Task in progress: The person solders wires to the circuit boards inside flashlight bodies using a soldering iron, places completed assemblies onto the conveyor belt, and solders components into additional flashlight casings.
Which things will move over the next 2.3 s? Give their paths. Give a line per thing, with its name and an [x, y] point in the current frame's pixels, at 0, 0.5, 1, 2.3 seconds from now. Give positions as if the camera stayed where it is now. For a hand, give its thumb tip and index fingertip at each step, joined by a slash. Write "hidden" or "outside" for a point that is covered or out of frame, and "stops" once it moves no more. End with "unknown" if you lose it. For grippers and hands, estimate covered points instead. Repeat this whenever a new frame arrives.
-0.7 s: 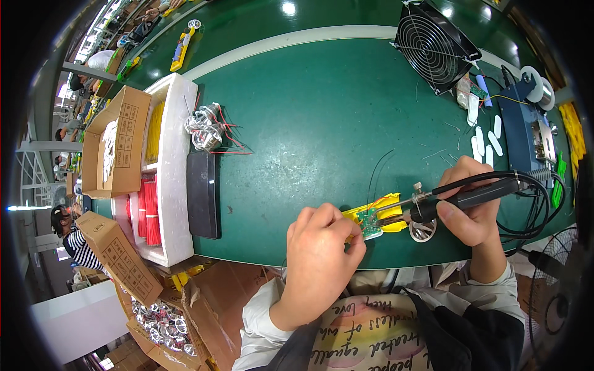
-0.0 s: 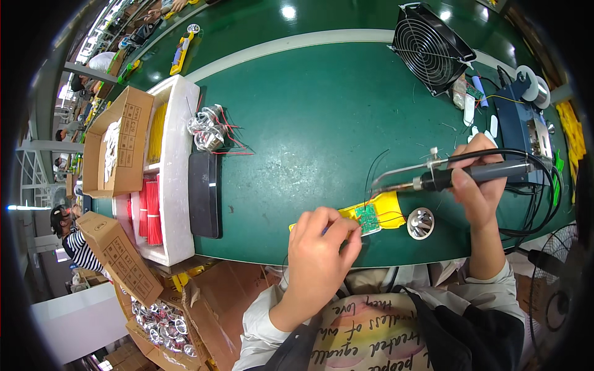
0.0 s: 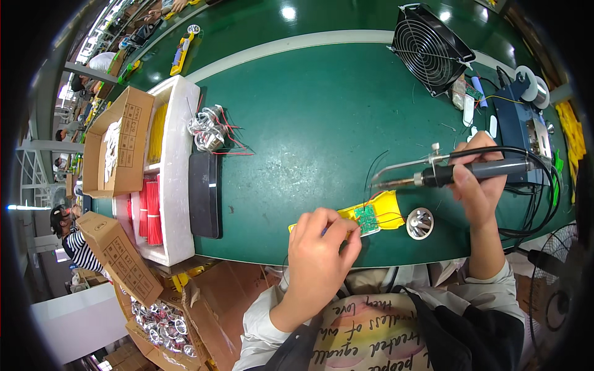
soldering iron with solder feed tube: [455, 173] [425, 153] [423, 146] [444, 189]
left hand: [353, 235]/[351, 229] [273, 267]/[276, 248] [291, 265]/[290, 256] [350, 239]/[349, 233]
right hand: [454, 168]/[462, 162] [419, 146]/[425, 143] [420, 137]/[423, 136] [432, 199]/[436, 193]

